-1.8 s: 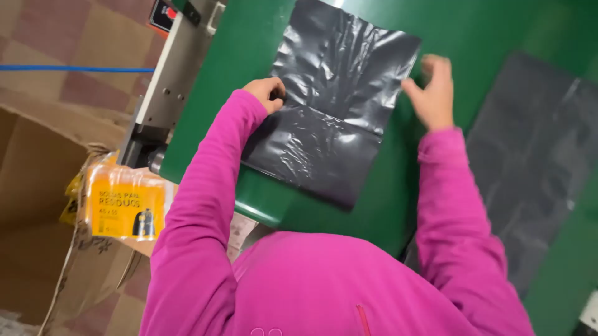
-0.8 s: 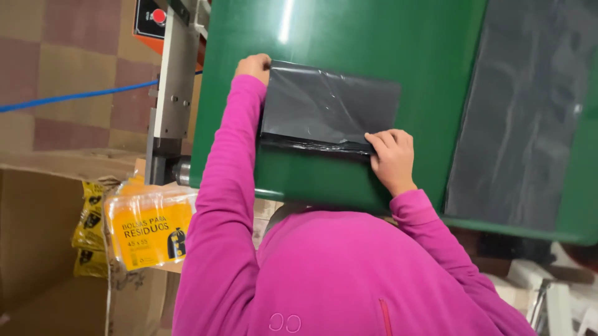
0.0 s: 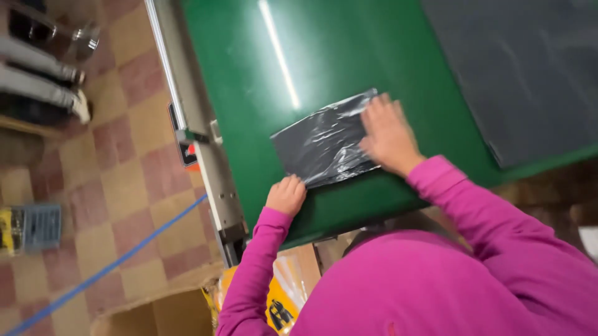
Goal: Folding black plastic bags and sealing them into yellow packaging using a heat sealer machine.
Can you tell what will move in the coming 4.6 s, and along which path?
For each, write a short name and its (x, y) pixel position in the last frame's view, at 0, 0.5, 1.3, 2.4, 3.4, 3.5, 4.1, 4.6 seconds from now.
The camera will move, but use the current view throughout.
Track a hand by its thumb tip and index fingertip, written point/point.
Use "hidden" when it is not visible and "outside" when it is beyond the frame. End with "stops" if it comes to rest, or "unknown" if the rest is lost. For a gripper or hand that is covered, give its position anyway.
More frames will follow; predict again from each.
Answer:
black plastic bag: (327, 140) (362, 150) stops
black plastic bag: (528, 75) (528, 75) outside (532, 9) outside outside outside (505, 109)
left hand: (304, 189)/(302, 182) (311, 137)/(317, 151) (519, 167)/(509, 133) (426, 75)/(420, 75) (484, 106)/(477, 83) (464, 116)/(461, 114) (507, 63)/(481, 67) (467, 155)/(458, 148)
right hand: (360, 143)/(365, 111) (394, 164)/(387, 155) outside outside (578, 81)/(572, 58) (526, 105)/(519, 76) (576, 105)/(565, 109) (521, 85)/(532, 86)

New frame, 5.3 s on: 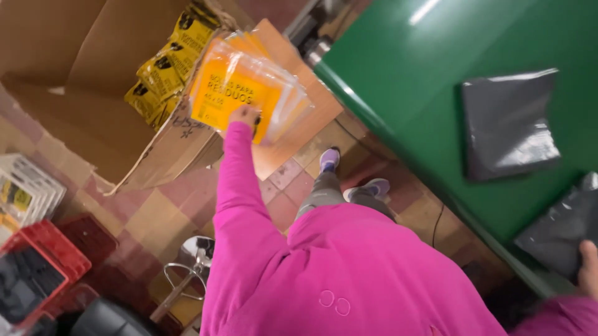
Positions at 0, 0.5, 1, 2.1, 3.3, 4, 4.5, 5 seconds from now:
black plastic bag: (510, 125) (510, 125) (510, 125) (510, 125) (495, 140) (479, 178) (502, 203) (461, 159)
black plastic bag: (563, 229) (548, 264) (561, 256) (528, 253) hidden hidden hidden hidden
yellow printed packaging pouch: (235, 95) (571, 114) outside (570, 211) (595, 197) stops
yellow printed packaging pouch: hidden (252, 93) (252, 93) (252, 93) (223, 83) (285, 20) (522, 56) (541, 59)
left hand: (255, 104)/(253, 108) (563, 173)/(560, 166) (592, 221)/outside (520, 208)/(523, 203) (262, 110)/(254, 104) (326, 57)/(330, 54) (487, 124)/(492, 113) (499, 122)/(505, 112)
right hand: (585, 242)/(581, 240) (572, 284)/(575, 272) (573, 272)/(577, 265) (577, 266)/(567, 270) (511, 153)/(515, 156) (504, 188)/(508, 178) (527, 216)/(529, 197) (480, 163)/(483, 157)

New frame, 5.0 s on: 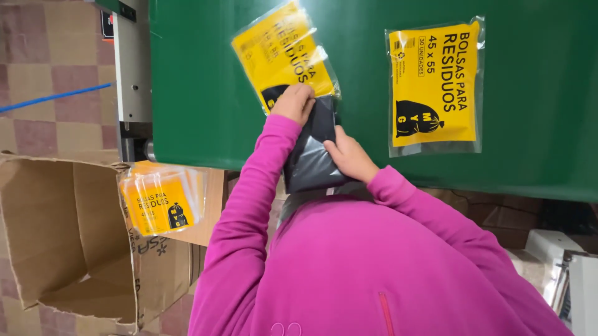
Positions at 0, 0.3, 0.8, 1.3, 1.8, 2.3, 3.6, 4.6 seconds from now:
black plastic bag: (315, 149) (314, 146) (313, 156) (366, 52) hidden hidden hidden hidden
yellow printed packaging pouch: (435, 88) (435, 88) (435, 88) (435, 88) (435, 88) (431, 142) hidden outside
yellow printed packaging pouch: (285, 58) (291, 58) (304, 81) (359, 39) (446, 76) (456, 72) outside (514, 326)
left hand: (315, 106)/(311, 98) (278, 119)/(271, 113) (278, 134)/(276, 130) (302, 65)/(303, 51) (403, 116)/(406, 104) (472, 101)/(464, 46) (493, 301)/(536, 300) (542, 284)/(529, 272)
right hand: (328, 142)/(334, 132) (336, 110)/(345, 105) (349, 126)/(351, 134) (440, 48)/(440, 57) (471, 129)/(464, 130) (481, 138)/(485, 142) outside outside

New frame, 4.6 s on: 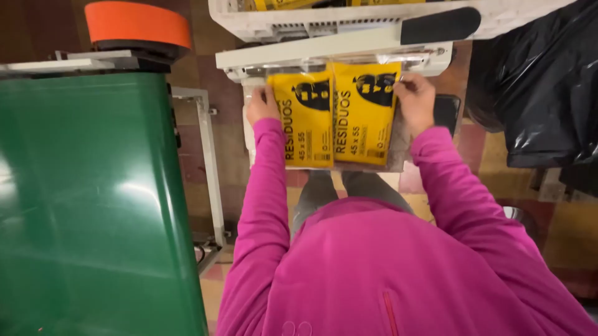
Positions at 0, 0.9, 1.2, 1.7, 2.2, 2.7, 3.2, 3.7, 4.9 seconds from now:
yellow printed packaging pouch: (301, 118) (295, 108) (295, 108) (284, 108) (286, 111) (286, 110) (285, 108) stops
white heat sealer arm with black handle: (348, 43) (348, 43) (348, 43) (341, 45) (329, 55) (324, 58) (325, 57) (322, 58) (317, 56)
left hand: (269, 84)/(267, 90) (260, 68)/(254, 72) (260, 69)/(250, 74) (361, 114)/(352, 82) (363, 110)/(358, 80) (319, 95)/(293, 73) (319, 105)/(284, 81) (316, 113)/(277, 91) (316, 114)/(274, 95)
right hand: (395, 84)/(396, 78) (404, 75)/(410, 60) (408, 74)/(419, 60) (357, 32)/(368, 25) (361, 49)/(371, 42) stops

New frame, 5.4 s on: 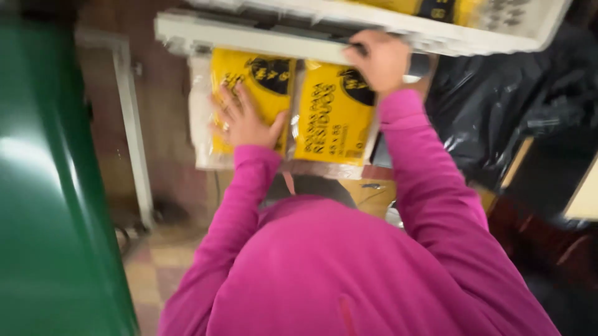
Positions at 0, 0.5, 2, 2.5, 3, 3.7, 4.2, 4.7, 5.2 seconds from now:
yellow printed packaging pouch: (334, 114) (334, 114) (334, 114) (364, 129) (338, 126) (269, 152) outside hidden hidden
yellow printed packaging pouch: (250, 101) (255, 96) (246, 95) (255, 94) (267, 109) (237, 164) outside hidden hidden
white heat sealer arm with black handle: (292, 45) (319, 48) (318, 45) (318, 30) (318, 30) (318, 30) (318, 30) (318, 30) hidden
left hand: (285, 114)/(236, 84) (270, 119)/(232, 89) (260, 131)/(221, 107) (251, 104)/(204, 85) (258, 104)/(252, 90) (246, 157)/(231, 134) (215, 110)/(183, 79) (171, 233)/(141, 234) outside
right hand: (346, 52)/(354, 43) (346, 49)/(359, 47) (346, 49)/(359, 45) (381, 94)/(386, 92) (353, 119)/(363, 107) (275, 155)/(308, 106) outside unknown

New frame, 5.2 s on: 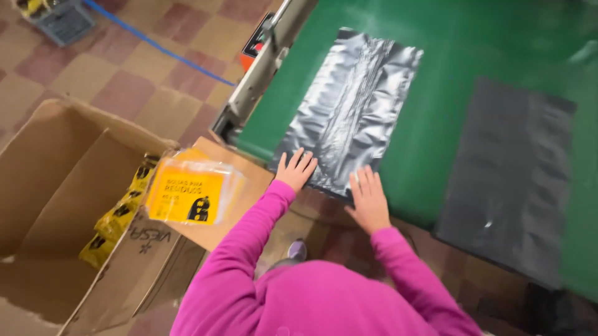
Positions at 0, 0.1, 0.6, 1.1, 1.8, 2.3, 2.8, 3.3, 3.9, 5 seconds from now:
black plastic bag: (350, 112) (348, 106) (348, 106) (356, 105) (349, 104) (343, 115) (342, 125) (359, 151) (360, 143) (360, 143)
black plastic bag: (509, 177) (509, 177) (509, 177) (509, 177) (509, 177) (509, 177) (509, 177) (509, 177) (498, 189) (467, 175)
left hand: (303, 173)/(312, 159) (293, 176)/(303, 160) (305, 140)/(304, 137) (323, 105)/(320, 104) (313, 104)/(309, 101) (332, 112)/(335, 98) (297, 156)/(303, 137) (336, 130)/(332, 138) (424, 227)/(453, 221) (439, 147)/(435, 145)
right hand: (347, 211)/(353, 178) (344, 200)/(345, 170) (379, 152)/(361, 163) (404, 115)/(408, 109) (390, 99)/(390, 87) (342, 136)/(353, 124) (363, 145)/(385, 129) (370, 177)/(366, 173) (435, 257)/(434, 247) (512, 141)/(526, 132)

